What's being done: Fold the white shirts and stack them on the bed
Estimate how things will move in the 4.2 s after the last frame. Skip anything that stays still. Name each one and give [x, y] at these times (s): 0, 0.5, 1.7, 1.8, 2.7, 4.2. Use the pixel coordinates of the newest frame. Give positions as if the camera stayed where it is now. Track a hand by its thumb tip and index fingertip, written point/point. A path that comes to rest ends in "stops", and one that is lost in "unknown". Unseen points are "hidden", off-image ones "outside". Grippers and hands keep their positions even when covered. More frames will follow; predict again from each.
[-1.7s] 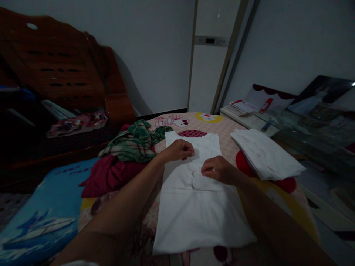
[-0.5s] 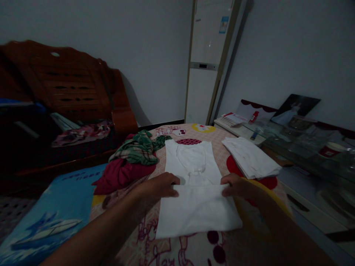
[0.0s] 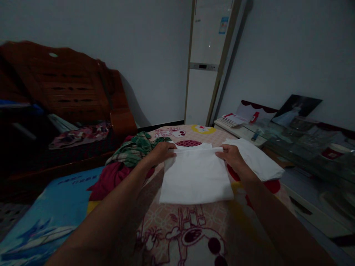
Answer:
white shirt: [196, 173] [195, 162] [191, 165] stops
left hand: [174, 155]/[176, 153] [174, 139]/[179, 136] [169, 164]/[168, 160] [169, 164]/[166, 160] [168, 166]/[166, 156] [173, 161]/[170, 153]
right hand: [215, 154]/[216, 152] [210, 140]/[209, 139] [215, 167]/[219, 173] [215, 167]/[218, 171] [216, 165]/[218, 166] [201, 170]/[202, 163]

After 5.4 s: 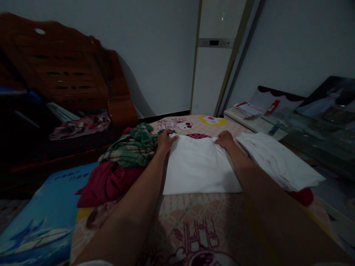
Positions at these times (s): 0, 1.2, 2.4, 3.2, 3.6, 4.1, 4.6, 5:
white shirt: [200, 164] [203, 173] [207, 173] [209, 175] [212, 176] [210, 179] [208, 182] [204, 181]
left hand: [177, 137]/[172, 133] [171, 170]/[179, 164] [204, 186]/[208, 167] [206, 188]/[210, 170] [210, 186]/[215, 171] [205, 179]/[214, 168] [205, 177]/[216, 166] [206, 177]/[217, 166]
right hand: [216, 142]/[218, 137] [233, 169]/[229, 167] [218, 174]/[212, 164] [223, 177]/[215, 170] [228, 172]/[220, 166] [220, 174]/[212, 172] [215, 172]/[211, 170] [206, 176]/[208, 163]

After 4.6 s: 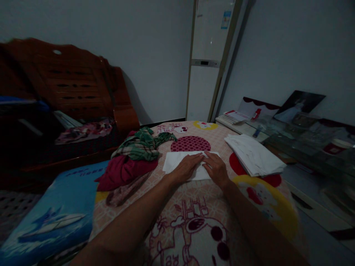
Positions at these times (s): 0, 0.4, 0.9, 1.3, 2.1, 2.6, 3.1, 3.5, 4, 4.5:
left hand: [197, 166]/[205, 157] [198, 166]/[206, 156] [198, 166]/[205, 156] [197, 165]/[205, 156] [190, 158]/[196, 151] [192, 160]/[199, 153] [195, 167]/[200, 155] stops
right hand: [205, 163]/[202, 161] [199, 167]/[200, 158] [199, 165]/[199, 157] [197, 164]/[197, 155] [208, 167]/[201, 163] [206, 170]/[199, 167] [222, 159]/[221, 161] [220, 163]/[222, 167] [220, 161]/[225, 167] [217, 166]/[223, 171]

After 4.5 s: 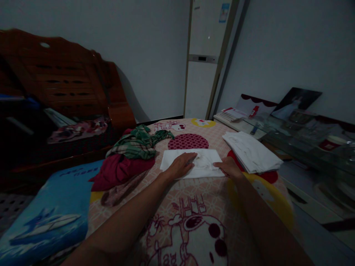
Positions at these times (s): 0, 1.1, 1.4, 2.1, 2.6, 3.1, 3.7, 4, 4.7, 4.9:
left hand: [193, 165]/[197, 155] [196, 171]/[202, 165] [184, 160]/[188, 158] [180, 159]/[183, 158] [187, 163]/[187, 165] [187, 164]/[188, 166] [184, 159]/[188, 157] [168, 152]/[170, 147] [170, 156]/[167, 148] [172, 156]/[166, 153]
right hand: [215, 163]/[221, 169] [207, 164]/[203, 162] [207, 164]/[201, 164] [196, 168]/[193, 167] [201, 162]/[199, 165] [202, 164]/[200, 167] [195, 167]/[195, 168] [192, 168]/[192, 161] [203, 160]/[201, 154] [216, 155]/[216, 154]

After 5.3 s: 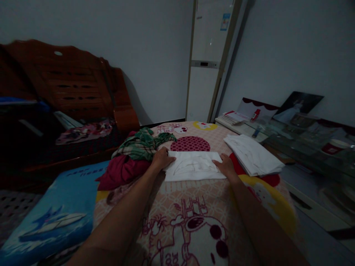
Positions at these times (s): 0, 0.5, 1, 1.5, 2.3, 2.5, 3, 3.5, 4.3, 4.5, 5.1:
white shirt: [195, 166] [195, 164] [197, 163] [237, 143] [252, 150] stops
green plaid garment: [141, 146] [141, 146] [141, 146] [141, 146] [141, 146] [141, 146] [141, 146] [139, 143] [174, 151] [185, 154] [187, 155]
left hand: [174, 158]/[169, 155] [175, 159]/[171, 160] [174, 158]/[173, 157] [211, 129]/[212, 130] [239, 142]/[240, 136] [222, 145]/[225, 141] [165, 147]/[167, 144] [147, 149]/[149, 150] [197, 162]/[202, 157] [184, 159]/[187, 157] [182, 150]/[181, 149]
right hand: [212, 160]/[215, 157] [214, 159]/[215, 157] [220, 158]/[218, 150] [259, 150]/[257, 148] [263, 161]/[265, 161] [255, 153]/[257, 154] [208, 165]/[207, 166] [209, 164]/[208, 166] [209, 161]/[208, 163] [218, 155]/[218, 159] [224, 154]/[223, 160]

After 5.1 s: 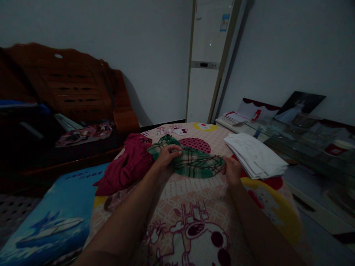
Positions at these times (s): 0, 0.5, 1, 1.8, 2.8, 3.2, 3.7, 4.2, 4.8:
green plaid garment: [186, 158] [187, 158] [186, 158] [186, 158] [186, 154] [187, 159] [194, 160] [196, 162] [190, 166]
left hand: [182, 153]/[181, 152] [182, 161]/[180, 163] [181, 165]/[179, 163] [180, 167]/[183, 167] [178, 155]/[181, 155] [181, 160]/[181, 157] [174, 154]/[178, 153] [181, 162]/[183, 159] [176, 148]/[178, 146]
right hand: [224, 156]/[224, 163] [228, 156]/[226, 161] [218, 161]/[216, 153] [220, 163]/[217, 163] [206, 170]/[206, 162] [210, 171]/[207, 168] [220, 158]/[218, 156] [221, 166]/[216, 160] [211, 175]/[209, 170]

